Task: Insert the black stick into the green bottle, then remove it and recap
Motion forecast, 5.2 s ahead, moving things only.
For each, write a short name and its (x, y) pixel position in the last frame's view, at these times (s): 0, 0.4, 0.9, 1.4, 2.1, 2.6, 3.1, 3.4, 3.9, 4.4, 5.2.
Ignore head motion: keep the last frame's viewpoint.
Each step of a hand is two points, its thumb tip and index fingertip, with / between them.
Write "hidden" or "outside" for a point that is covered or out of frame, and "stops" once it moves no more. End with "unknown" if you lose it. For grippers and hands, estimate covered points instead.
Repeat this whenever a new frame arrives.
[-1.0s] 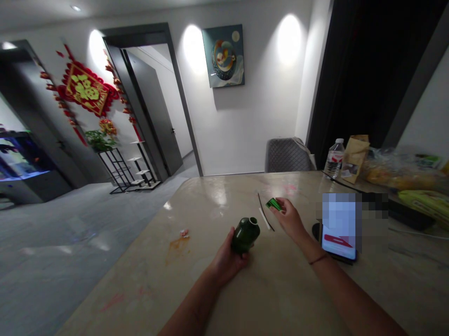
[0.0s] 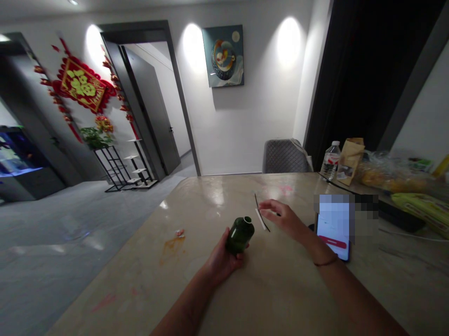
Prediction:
dark green glass bottle: (239, 235) (239, 234) (245, 226) (246, 226) (242, 219) stops
long thin black stick: (260, 214) (260, 214) (260, 214) (260, 214) (260, 214) (250, 206) (251, 213) stops
short white stick: (261, 220) hidden hidden hidden hidden (259, 215) (257, 215) (252, 192) (247, 200) (246, 202) hidden
left hand: (230, 228)/(244, 237) (230, 229)/(243, 235) (218, 228)/(223, 228) (220, 231)/(221, 231) (223, 231)/(225, 234) stops
right hand: (263, 213)/(260, 206) (240, 242)/(240, 222) (244, 229)/(246, 211) (247, 234)/(250, 211) (242, 232)/(245, 214) (255, 222)/(255, 207) (262, 222)/(263, 222) (250, 198)/(252, 198) (247, 198)/(247, 196) (249, 201)/(248, 202) (244, 205)/(241, 206)

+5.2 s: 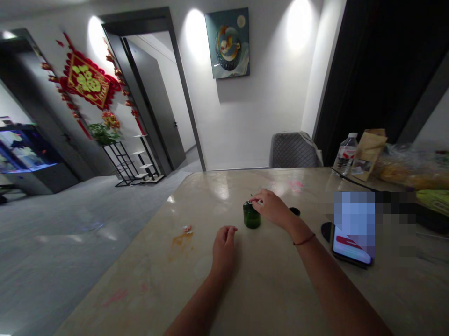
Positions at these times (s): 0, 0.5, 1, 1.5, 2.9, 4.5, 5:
dark green glass bottle: (252, 216) (252, 216) (252, 216) (252, 216) (252, 216) hidden (251, 201)
long thin black stick: (268, 213) (268, 213) (270, 190) (272, 171) (243, 191) hidden (257, 183)
right hand: (253, 201)/(250, 202) (263, 199)/(261, 200) unknown

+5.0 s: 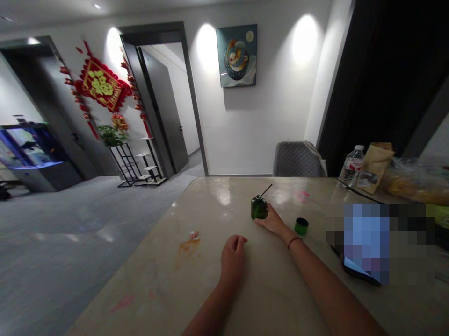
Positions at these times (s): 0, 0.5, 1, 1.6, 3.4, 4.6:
long thin black stick: (266, 190) (269, 191) (272, 191) (271, 188) (254, 189) (248, 187)

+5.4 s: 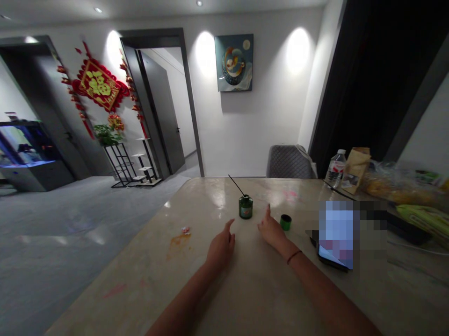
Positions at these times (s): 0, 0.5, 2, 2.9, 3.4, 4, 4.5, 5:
shiny green bottle cap: (286, 222) (286, 222) (286, 222) (286, 222) (286, 222) (286, 222) (285, 225) (260, 191)
long thin black stick: (236, 185) (236, 185) (237, 192) (230, 196) (243, 167) (252, 215) (265, 236) (263, 236)
short white stick: hidden hidden hidden hidden (249, 188) (267, 227) (263, 232) (263, 232)
left hand: (232, 235)/(233, 222) (227, 232)/(237, 222) (233, 249)/(230, 262) stops

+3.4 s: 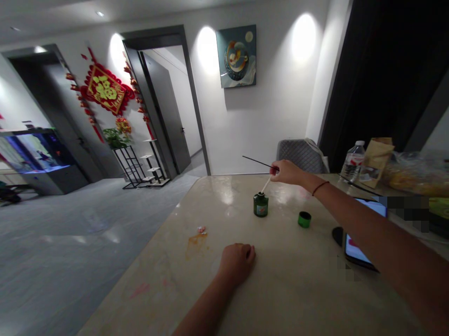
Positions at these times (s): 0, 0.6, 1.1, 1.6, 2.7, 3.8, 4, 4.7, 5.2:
dark green glass bottle: (261, 205) (261, 205) (261, 205) (261, 205) (264, 228) (269, 232) (269, 232) (270, 232) (266, 225)
shiny green bottle cap: (304, 219) (304, 219) (305, 221) (276, 187) (264, 210) (269, 214) (269, 214) (267, 215) (263, 209)
long thin black stick: (259, 162) (271, 213) (285, 234) stops
short white stick: (266, 185) (287, 224) (284, 231) stops
left hand: (253, 248)/(250, 259) (253, 248)/(250, 259) (253, 247)/(250, 259) (253, 247)/(250, 260) (256, 250)/(250, 241) (273, 245)/(263, 233) (273, 246)/(263, 232) (272, 245)/(262, 231) (264, 238)/(260, 240)
right hand: (272, 178)/(271, 178) (291, 211)/(284, 213) (300, 222)/(296, 218) (280, 197)/(277, 187) (262, 223)/(260, 217) (294, 208)/(283, 197) (295, 207)/(280, 199) (299, 204)/(285, 202) (284, 229)/(278, 223)

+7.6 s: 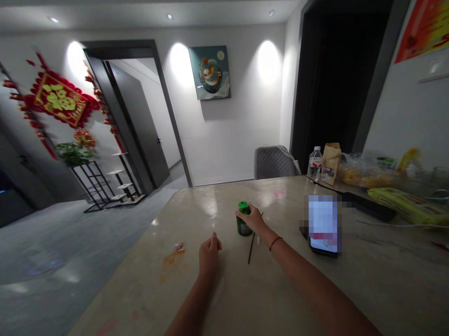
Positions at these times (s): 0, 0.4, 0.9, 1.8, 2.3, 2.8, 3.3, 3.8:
dark green glass bottle: (244, 224) (240, 223) (242, 245) (245, 234) (250, 240) stops
shiny green bottle cap: (243, 207) (242, 205) (244, 220) (251, 214) (258, 224) stops
left hand: (216, 232)/(219, 250) (218, 230)/(226, 242) (236, 233)/(249, 236) (257, 243)/(240, 223) (259, 249)/(247, 229) (259, 252)/(249, 231) stops
right hand: (236, 211)/(240, 208) (234, 209)/(238, 208) (233, 229)/(234, 224) (239, 219)/(241, 216) (252, 214)/(262, 215) (265, 228)/(254, 207) (260, 222)/(254, 199) (259, 220)/(255, 207)

